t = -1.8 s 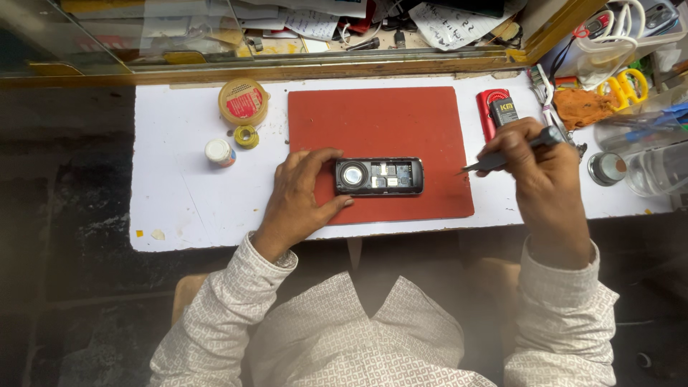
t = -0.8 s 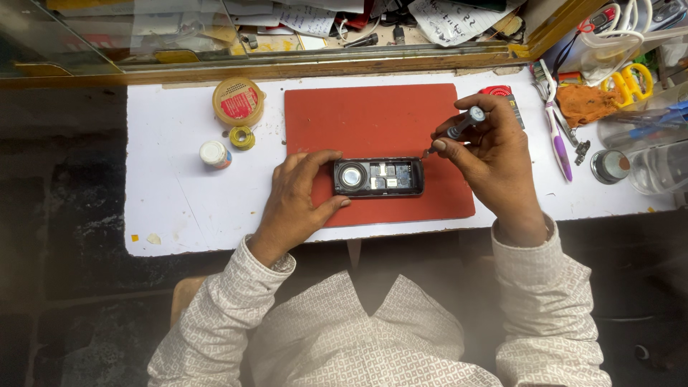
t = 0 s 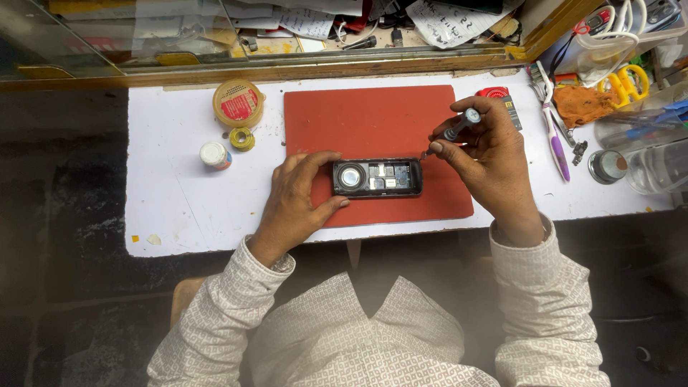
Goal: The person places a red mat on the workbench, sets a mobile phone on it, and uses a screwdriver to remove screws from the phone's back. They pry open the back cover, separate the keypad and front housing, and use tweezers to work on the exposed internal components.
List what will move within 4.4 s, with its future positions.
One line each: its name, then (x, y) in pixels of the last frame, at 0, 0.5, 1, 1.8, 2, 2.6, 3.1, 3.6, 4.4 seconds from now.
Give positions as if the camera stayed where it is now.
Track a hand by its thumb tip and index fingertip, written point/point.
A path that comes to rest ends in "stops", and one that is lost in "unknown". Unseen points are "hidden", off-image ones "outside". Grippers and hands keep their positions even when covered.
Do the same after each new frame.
grey precision screwdriver: (451, 132) (446, 139) (443, 139) (440, 141) (445, 137) (445, 141) (445, 149) (440, 150) (392, 167)
left hand: (348, 204)/(337, 157) (347, 205)/(335, 157) (347, 205)/(336, 157) (348, 204)/(336, 157) (347, 203)/(336, 156) (347, 203)/(337, 156) (347, 204)/(337, 156) (348, 195)/(334, 154) (335, 176)/(336, 173)
right hand: (436, 145)/(453, 110) (430, 153)/(438, 106) (427, 156)/(444, 116) (433, 159)/(432, 112) (426, 156)/(438, 108) (425, 155)/(448, 115) (440, 166)/(440, 132) (426, 163)/(452, 135) (387, 181)/(410, 156)

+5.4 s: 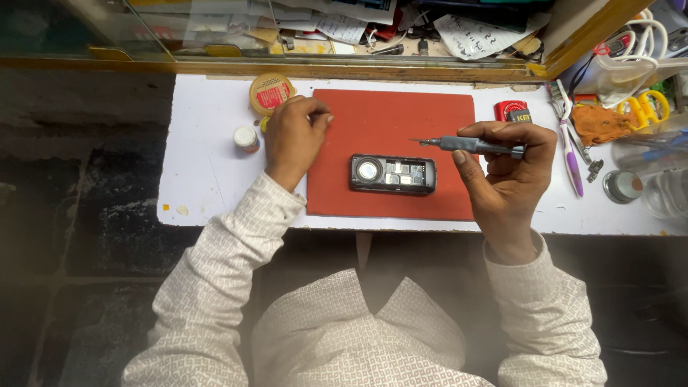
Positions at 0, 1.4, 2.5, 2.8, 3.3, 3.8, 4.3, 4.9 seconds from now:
grey precision screwdriver: (471, 145) (480, 154) (432, 177) (429, 180) (408, 168) (394, 169) (389, 172) (398, 168)
left hand: (330, 116)/(325, 117) (351, 164)/(348, 122) (370, 202)/(365, 148) (369, 203)/(364, 152) (371, 204)/(365, 152) (372, 204)/(364, 152) stops
right hand: (456, 153)/(500, 138) (460, 164)/(504, 135) (422, 190)/(455, 162) (421, 190)/(456, 165) (404, 178)/(427, 153) (389, 176)/(405, 156) (390, 182)/(396, 174) (384, 175)/(394, 155)

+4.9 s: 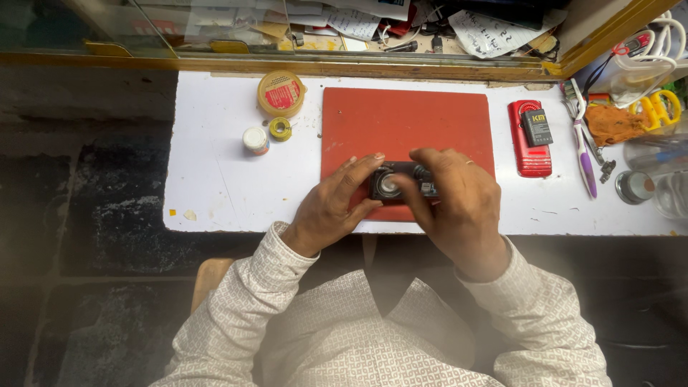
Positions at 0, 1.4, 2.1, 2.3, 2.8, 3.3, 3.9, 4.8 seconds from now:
grey precision screwdriver: (414, 171) (416, 180) (420, 196) (419, 196) (389, 193) (437, 181) (491, 168) (457, 169)
left hand: (382, 206)/(377, 158) (378, 204)/(372, 154) (378, 201)/(368, 148) (379, 202)/(370, 147) (377, 201)/(373, 149) (377, 198)/(372, 143) (371, 199)/(367, 144) (372, 203)/(367, 146)
right hand: (398, 178)/(411, 158) (417, 190)/(425, 175) (416, 205)/(427, 184) (414, 206)/(425, 185) (392, 206)/(391, 189) (394, 205)/(383, 190) (480, 178)/(505, 151) (451, 176)/(466, 157)

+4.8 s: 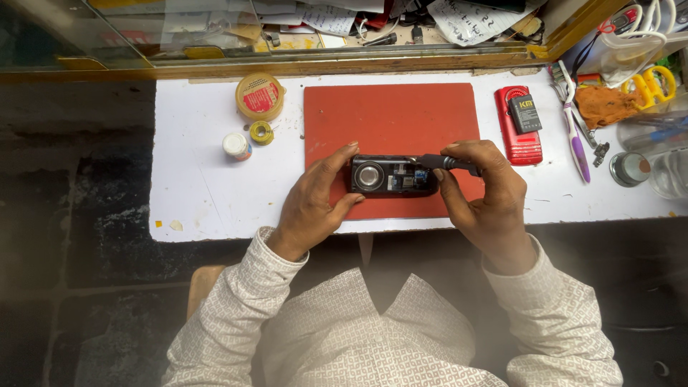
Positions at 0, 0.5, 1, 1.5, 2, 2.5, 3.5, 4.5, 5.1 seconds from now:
grey precision screwdriver: (445, 162) (419, 142) (422, 138) (414, 131) (413, 137) (412, 138) (414, 138) (425, 144) (440, 141)
right hand: (440, 169)/(453, 149) (408, 148)/(411, 118) (409, 146)/(437, 106) (408, 149)/(423, 100) (414, 152)/(424, 113) (421, 148)/(423, 112) (414, 155)/(425, 113) (424, 158)/(442, 124) (429, 156)/(468, 118)

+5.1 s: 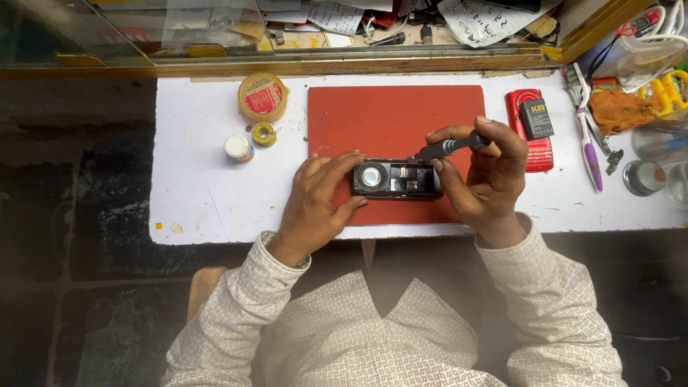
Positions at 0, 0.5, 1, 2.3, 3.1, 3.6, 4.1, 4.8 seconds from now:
grey precision screwdriver: (447, 146) (421, 170) (440, 163) (473, 175) (461, 183) (487, 172) (600, 114) (560, 116)
left hand: (366, 205)/(360, 156) (363, 191)/(357, 169) (335, 157)/(330, 156) (366, 201)/(363, 154) (369, 203)/(360, 152) (368, 199)/(358, 151) (366, 196)/(355, 151) (363, 195)/(352, 147)
right hand: (435, 161)/(478, 124) (409, 184)/(449, 143) (422, 174)/(472, 135) (459, 191)/(478, 141) (449, 195)/(461, 166) (471, 182)/(493, 151) (583, 117)/(610, 111) (559, 126)/(575, 115)

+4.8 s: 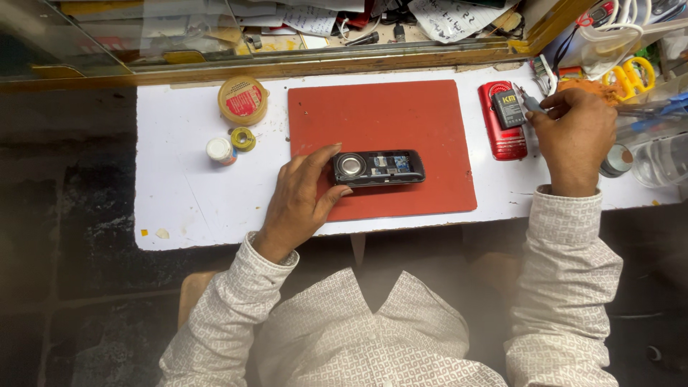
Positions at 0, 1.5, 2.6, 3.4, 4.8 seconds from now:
mobile phone with red keypad and open black back: (377, 168) (402, 127) (383, 117) stops
left hand: (349, 192)/(335, 145) (392, 131)/(405, 87) (382, 101)/(373, 65) (378, 102)/(368, 66) (389, 151)/(368, 67)
right hand: (534, 116)/(548, 105) (390, 178)/(414, 112) (408, 164)/(397, 122) (408, 165)/(402, 126) (394, 175)/(395, 133)

